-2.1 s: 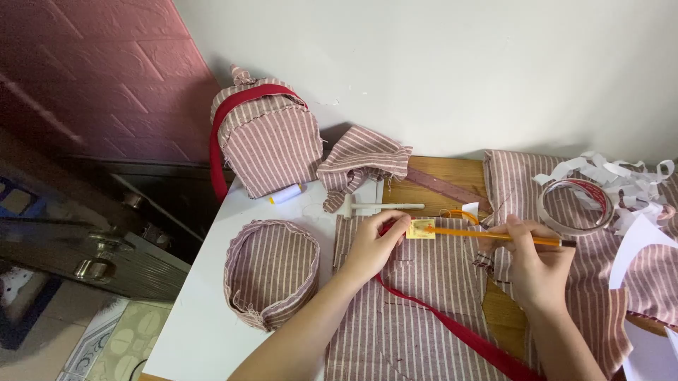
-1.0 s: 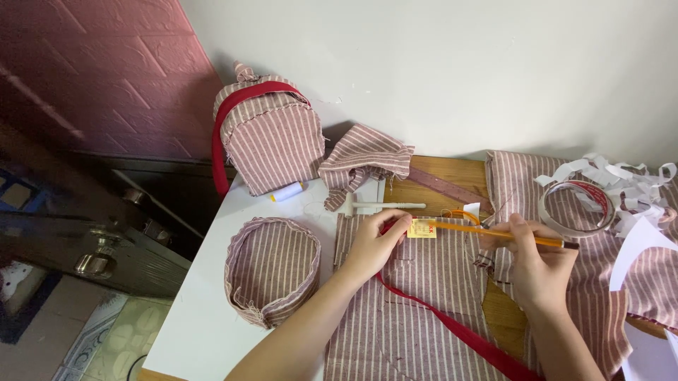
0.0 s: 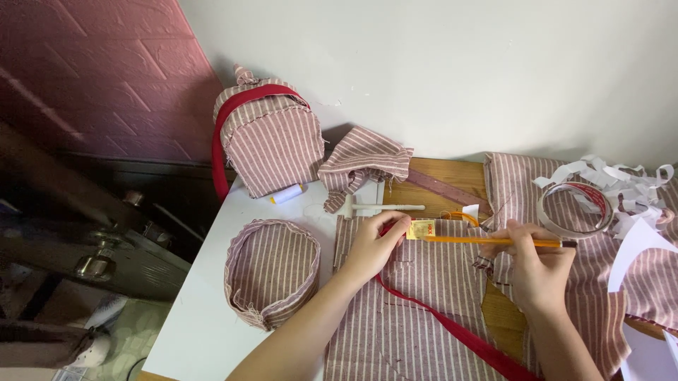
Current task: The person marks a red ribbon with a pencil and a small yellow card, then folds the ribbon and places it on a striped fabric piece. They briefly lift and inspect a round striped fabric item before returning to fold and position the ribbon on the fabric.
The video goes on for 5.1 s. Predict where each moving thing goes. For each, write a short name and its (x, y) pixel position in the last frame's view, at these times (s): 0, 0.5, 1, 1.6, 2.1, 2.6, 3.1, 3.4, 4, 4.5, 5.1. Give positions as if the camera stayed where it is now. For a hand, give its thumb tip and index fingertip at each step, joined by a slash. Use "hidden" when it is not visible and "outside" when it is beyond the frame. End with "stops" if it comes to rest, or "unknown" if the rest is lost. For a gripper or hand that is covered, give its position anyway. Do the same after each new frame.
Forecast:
orange pencil: (500, 241) (504, 239) (504, 236) (503, 239) (505, 236) (505, 240) (508, 236) (510, 237) stops
right hand: (512, 221)/(495, 235) (513, 219)/(496, 233) (515, 217)/(496, 229) (514, 219)/(497, 234) (516, 218)/(498, 231) (519, 219)/(503, 238) (521, 216)/(502, 229) (522, 218)/(506, 234) (527, 220)/(509, 239) (535, 216)/(516, 232) (530, 217)/(514, 236)

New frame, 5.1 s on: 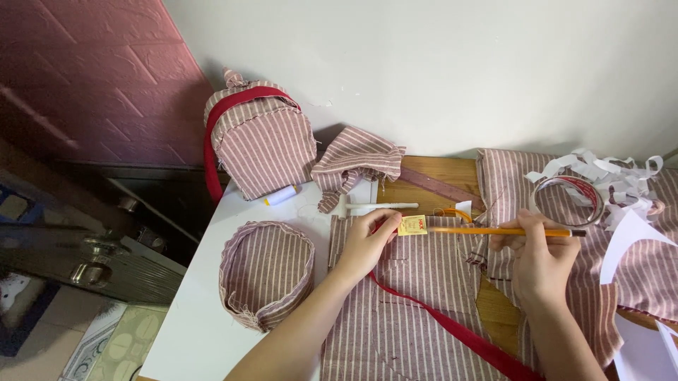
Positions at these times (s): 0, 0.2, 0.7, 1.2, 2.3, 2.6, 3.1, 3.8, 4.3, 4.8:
orange pencil: (505, 232) (508, 227) (506, 228) (506, 232) (507, 231) (511, 229) (480, 228) (441, 235) (451, 253) (483, 255)
small yellow card: (412, 225) (412, 225) (412, 226) (412, 225) (411, 222) (408, 215) (394, 194) (386, 191) (391, 195) (420, 214)
loose red ribbon: (436, 315) (437, 315) (437, 316) (437, 315) (436, 314) (437, 314) (429, 309) (417, 304) (412, 305) (416, 326)
left hand: (401, 218)/(406, 220) (401, 218)/(407, 220) (401, 219)/(407, 221) (402, 218)/(406, 218) (400, 216)/(404, 216) (394, 212)/(399, 223) (385, 207)/(390, 193) (376, 202)/(379, 189) (392, 214)/(388, 197) (414, 234)/(416, 216)
right hand: (521, 212)/(505, 231) (523, 208)/(507, 228) (521, 210)/(506, 228) (523, 212)/(512, 235) (524, 214)/(506, 230) (527, 210)/(506, 228) (478, 234)/(478, 221) (446, 252)/(435, 232) (434, 256)/(438, 250) (466, 235)/(459, 216)

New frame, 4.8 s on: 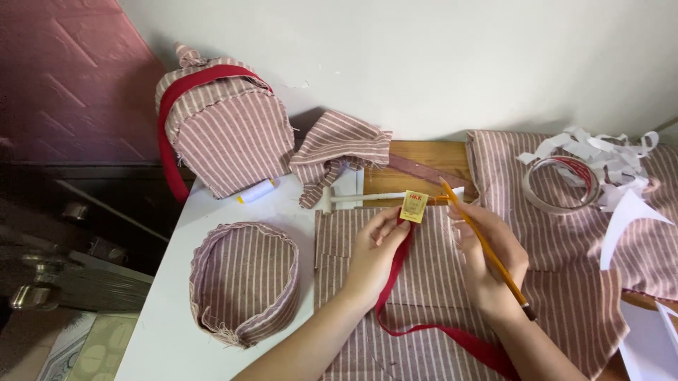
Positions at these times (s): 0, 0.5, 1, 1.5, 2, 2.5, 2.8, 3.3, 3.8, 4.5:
orange pencil: (487, 250) (485, 258) (479, 263) (474, 265) (482, 256) (468, 261) stops
left hand: (408, 229)/(409, 208) (412, 227)/(408, 200) (402, 220)/(400, 197) (402, 218)/(398, 200) (403, 221)/(402, 198) (406, 225)/(405, 201) stops
right hand: (468, 229)/(459, 208) (454, 232)/(454, 215) (460, 247)/(443, 228) (452, 248)/(440, 232) (470, 242)/(456, 220) (453, 243)/(435, 231) (453, 247)/(437, 231) stops

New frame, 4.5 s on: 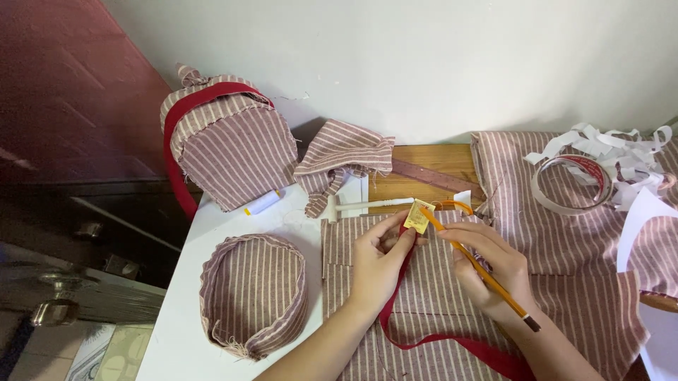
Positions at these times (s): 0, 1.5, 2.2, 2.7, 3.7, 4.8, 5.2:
orange pencil: (479, 268) (502, 279) stops
right hand: (463, 254)/(442, 236) (446, 244)/(453, 241) (443, 244)/(453, 242) (445, 243)/(453, 243) (446, 242)/(452, 242) (442, 245)/(449, 241) (440, 246)/(447, 243)

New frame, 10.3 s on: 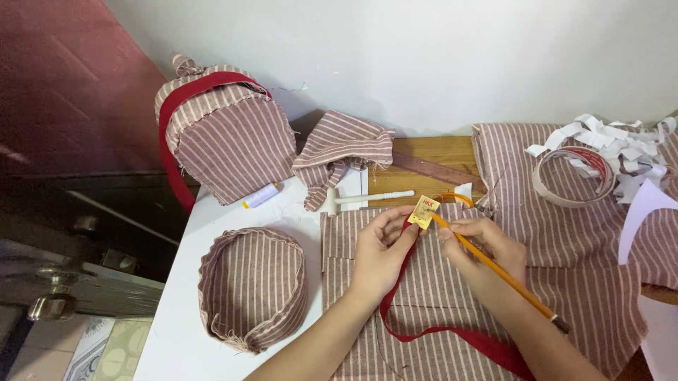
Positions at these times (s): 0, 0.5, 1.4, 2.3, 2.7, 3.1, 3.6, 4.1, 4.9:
orange pencil: (498, 272) (498, 272) (498, 272) (499, 270) (498, 272) (499, 270) (498, 271) (542, 254) (533, 228)
small yellow card: (424, 212) (425, 212) (425, 213) (424, 212) (424, 211) (425, 212) (426, 213) (410, 199) (412, 199)
loose red ribbon: (420, 333) (419, 334) (419, 334) (419, 334) (419, 334) (420, 333) (421, 333) (423, 328) (436, 316)
left hand: (418, 229)/(417, 208) (418, 228)/(418, 208) (419, 228)/(420, 207) (419, 228)/(417, 206) (418, 229)/(418, 207) (420, 228)/(419, 206) (420, 225)/(415, 202) (405, 215)/(396, 193) (406, 213)/(395, 188)
right hand: (441, 239)/(447, 235) (442, 235)/(448, 234) (441, 238)/(448, 235) (444, 237)/(452, 235) (443, 238)/(449, 235) (444, 238)/(449, 234) (442, 233)/(447, 230) (491, 199)/(502, 200) (507, 190)/(509, 177)

